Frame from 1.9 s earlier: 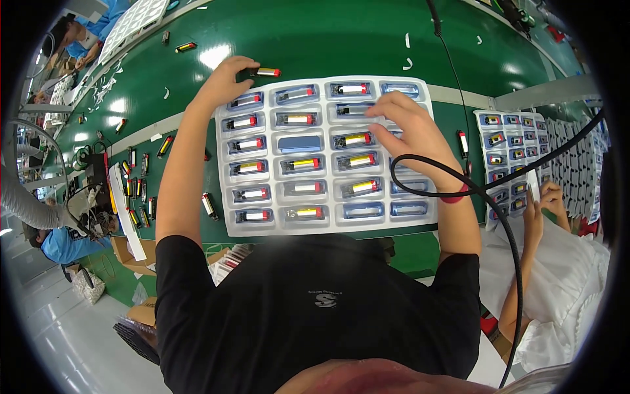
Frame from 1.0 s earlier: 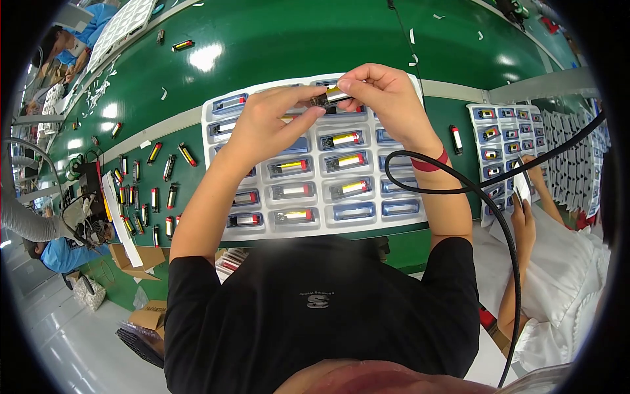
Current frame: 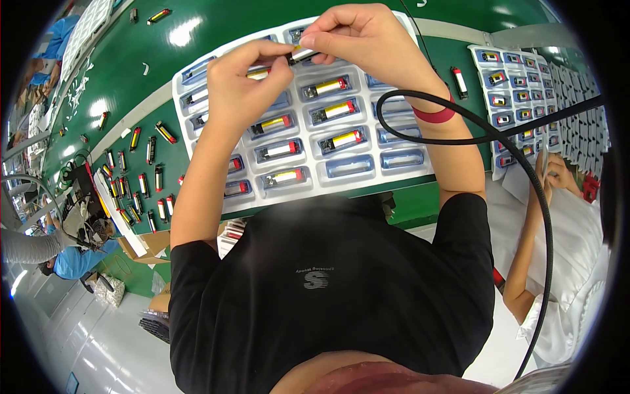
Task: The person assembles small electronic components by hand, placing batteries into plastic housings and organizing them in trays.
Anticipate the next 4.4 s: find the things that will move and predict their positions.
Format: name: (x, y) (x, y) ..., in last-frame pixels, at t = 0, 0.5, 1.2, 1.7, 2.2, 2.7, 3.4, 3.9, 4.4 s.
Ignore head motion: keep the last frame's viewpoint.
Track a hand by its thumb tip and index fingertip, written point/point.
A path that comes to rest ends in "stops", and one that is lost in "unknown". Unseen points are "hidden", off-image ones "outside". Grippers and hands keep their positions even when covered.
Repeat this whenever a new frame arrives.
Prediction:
red-capped yellow and silver battery: (303, 53) (318, 6) (309, 15) (299, 20) (294, 20) (321, 90) (349, 180) (346, 166) (346, 166)
blue plastic housing: (348, 166) (360, 161) (273, 29) (294, 24) (290, 21) (294, 39) (349, 180) (346, 166) (346, 166)
red-capped yellow and silver battery: (159, 16) (159, 16) (159, 16) (159, 16) (159, 16) (159, 16) (159, 16) outside outside
left hand: (284, 64)/(289, 49) (345, 174)/(344, 172) (271, 53)/(265, 10) (295, 40)/(294, 8) (288, 31)/(289, 7) (280, 54)/(287, 26) outside outside (306, 16)/outside
right hand: (308, 42)/(302, 39) (340, 6)/outside (340, 7)/outside (326, 15)/(323, 4) (317, 16)/(318, 7) (327, 41)/(305, 21) (366, 169)/(363, 160) (382, 77)/(378, 45) outside

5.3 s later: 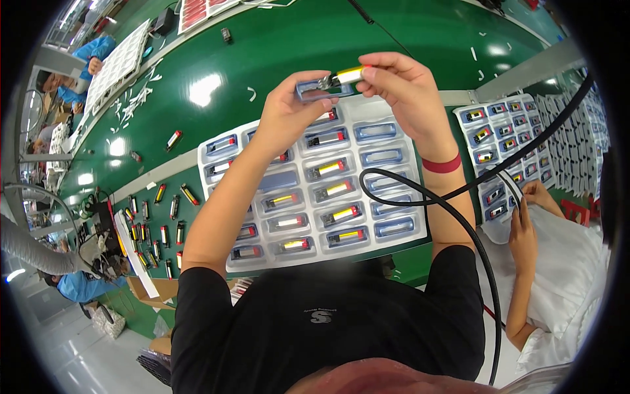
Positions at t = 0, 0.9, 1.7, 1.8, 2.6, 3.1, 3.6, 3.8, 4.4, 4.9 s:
red-capped yellow and silver battery: (345, 77) (312, 94) hidden hidden (361, 107) hidden hidden hidden (365, 105) (365, 105)
blue plastic housing: (321, 90) (320, 93) (320, 97) (324, 100) (362, 107) stops
red-capped yellow and silver battery: (173, 140) (173, 140) (173, 140) (173, 140) (200, 127) (257, 126) (306, 136) (311, 140) (377, 113) (357, 91)
blue plastic housing: (375, 131) (375, 131) (375, 131) (375, 131) (375, 131) (375, 131) (375, 131) (375, 131) (375, 131) (327, 97)
left hand: (327, 102)/(324, 72) (328, 104)/(329, 74) (310, 108)/(316, 85) (308, 109)/(313, 87) (202, 129)/(200, 115) (285, 120)/(285, 97) (307, 137)/(312, 120) (308, 134)/(315, 119) (360, 114)/(363, 105) (333, 111)/(326, 92)
right hand: (373, 70)/(363, 57) (343, 83)/(342, 75) (341, 100)/(335, 82) (341, 102)/(334, 86) (380, 99)/(380, 94) (321, 111)/(314, 93) (328, 110)/(324, 109) (329, 112)/(323, 105) (381, 91)/(378, 85) (386, 69)/(373, 61)

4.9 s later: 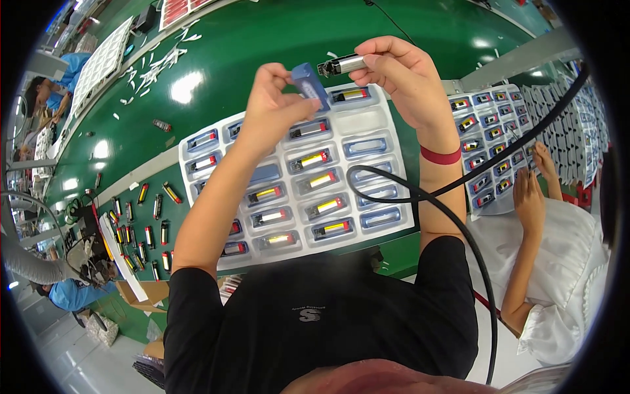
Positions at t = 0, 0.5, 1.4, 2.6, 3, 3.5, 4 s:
red-capped yellow and silver battery: (343, 65) (287, 93) (298, 91) hidden (355, 122) (351, 121) (346, 121)
blue plastic housing: (310, 87) (296, 91) (306, 90) (302, 93) (355, 122) (351, 121) (346, 121)
red-capped yellow and silver battery: (161, 125) (161, 125) (161, 125) (161, 125) (203, 105) (281, 108) (298, 106)
left hand: (317, 101)/(310, 82) (303, 106)/(301, 69) (310, 106)/(312, 70) (295, 107)/(298, 87) (200, 99)/(212, 80) (279, 112)/(281, 94) (297, 119)/(298, 98)
right hand: (371, 57)/(358, 50) (323, 81)/(318, 71) (326, 77)/(324, 70) (317, 102)/(312, 82) (373, 116)/(371, 107) (310, 106)/(301, 90) (325, 85)/(321, 82)

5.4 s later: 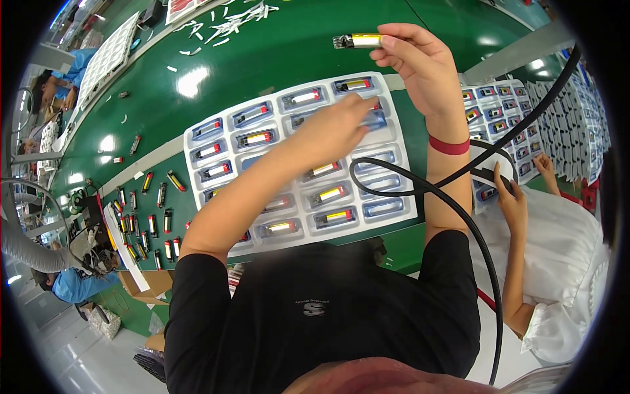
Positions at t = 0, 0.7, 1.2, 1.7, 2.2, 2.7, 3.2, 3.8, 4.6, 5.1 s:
red-capped yellow and silver battery: (359, 40) (301, 82) (300, 81) (299, 87) (299, 92) (298, 98) (307, 103) hidden hidden (369, 131)
blue plastic housing: (372, 120) (303, 84) (304, 82) (296, 85) (300, 94) (302, 98) (310, 104) (398, 133) (391, 126) (369, 131)
red-capped yellow and silver battery: (136, 144) (136, 144) (136, 144) (136, 144) (136, 144) (136, 144) (136, 144) (136, 144) (136, 144) (186, 112)
left hand: (358, 131)/(367, 108) (304, 99)/(304, 71) (305, 92)/(305, 68) (287, 96)/(294, 78) (286, 102)/(292, 80) (282, 122)/(291, 85) (279, 126)/(299, 94) (380, 167)/(375, 164) (361, 135)/(372, 114) (194, 113)/(188, 104)
right hand: (390, 43)/(378, 30) (327, 76)/(326, 67) (323, 79)/(324, 68) (314, 91)/(308, 77) (316, 98)/(306, 78) (316, 91)/(307, 80) (323, 96)/(314, 87) (397, 135)/(395, 129) (404, 136)/(401, 121) (383, 128)/(381, 116)

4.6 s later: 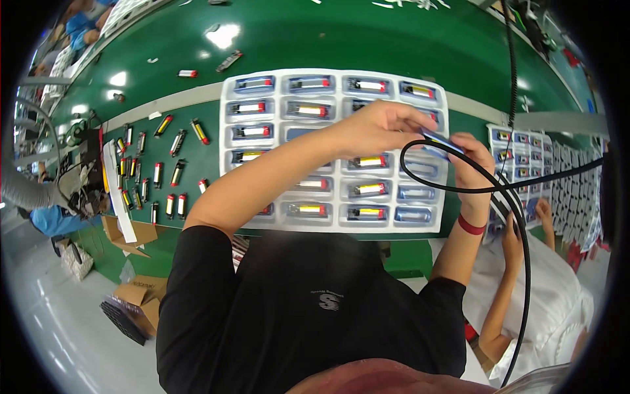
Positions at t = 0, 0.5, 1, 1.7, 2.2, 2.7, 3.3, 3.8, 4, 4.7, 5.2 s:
blue plastic housing: (443, 142) (414, 138) stops
red-capped yellow and silver battery: (229, 61) (236, 60) (406, 100) (462, 119) (456, 107) (384, 85) (382, 88) (377, 88) (376, 88) (404, 137) (416, 161)
blue plastic housing: (418, 168) (418, 168) (418, 168) (418, 168) (381, 96) (375, 88) (376, 89) (375, 88) (373, 85) (390, 107) (415, 161)
red-capped yellow and silver battery: (187, 73) (187, 73) (187, 73) (187, 73) (187, 73) (187, 73) (187, 73) (187, 73) (187, 73) (187, 73) (283, 53)
left hand: (421, 143)/(433, 126) (237, 63)/(232, 52) (364, 84)/(375, 88) (414, 170)/(416, 166) (380, 117)/(389, 78) (371, 102)/(381, 68) (377, 104)/(383, 71) (374, 100)/(381, 74) (367, 97)/(380, 78) (373, 117)/(388, 96) (268, 56)/(275, 43)
right hand: (451, 155)/(452, 141) (430, 141)/(432, 128) (389, 106)/(381, 77) (459, 115)/(455, 104) (454, 105)/(449, 92) (402, 84)/(401, 75) (400, 87)/(399, 81) (391, 88)/(395, 79) (392, 93)/(391, 81) (404, 116)/(407, 97) (432, 164)/(437, 151)

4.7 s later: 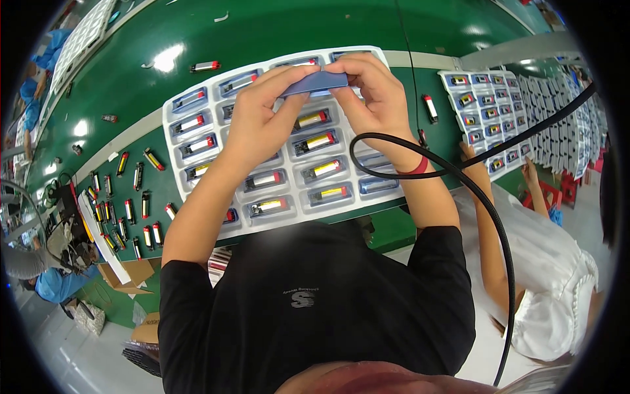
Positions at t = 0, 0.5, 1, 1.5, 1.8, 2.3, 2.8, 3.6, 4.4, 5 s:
red-capped yellow and silver battery: (343, 107) (367, 130) (364, 129) (364, 129) (364, 129) (364, 129) (364, 129) (364, 129) (364, 129) hidden
blue plastic housing: (315, 83) (367, 130) (364, 129) (364, 129) (364, 129) (364, 129) (364, 129) (364, 129) (364, 129) hidden
red-capped yellow and silver battery: (205, 66) (210, 63) (340, 80) (356, 90) (360, 97) (364, 106) (418, 90) (318, 82) (321, 95) hidden
blue plastic housing: (375, 162) (375, 162) (375, 162) (375, 162) (375, 162) (375, 162) (382, 151) (317, 84) (325, 90) (330, 102)
left hand: (304, 99)/(313, 73) (200, 70)/(204, 55) (308, 91)/(315, 84) (323, 107)/(332, 79) (325, 109)/(334, 90) (334, 105)/(337, 90) (367, 155)/(369, 146) (321, 100)/(328, 65) (319, 99)/(334, 77) (302, 112)/(324, 87)
right hand: (336, 87)/(332, 67) (387, 128)/(388, 113) (347, 95)/(343, 74) (363, 99)/(357, 81) (364, 103)/(359, 85) (374, 114)/(370, 104) (422, 99)/(421, 83) (346, 77)/(342, 69) (345, 100)/(347, 74) (346, 108)/(337, 88)

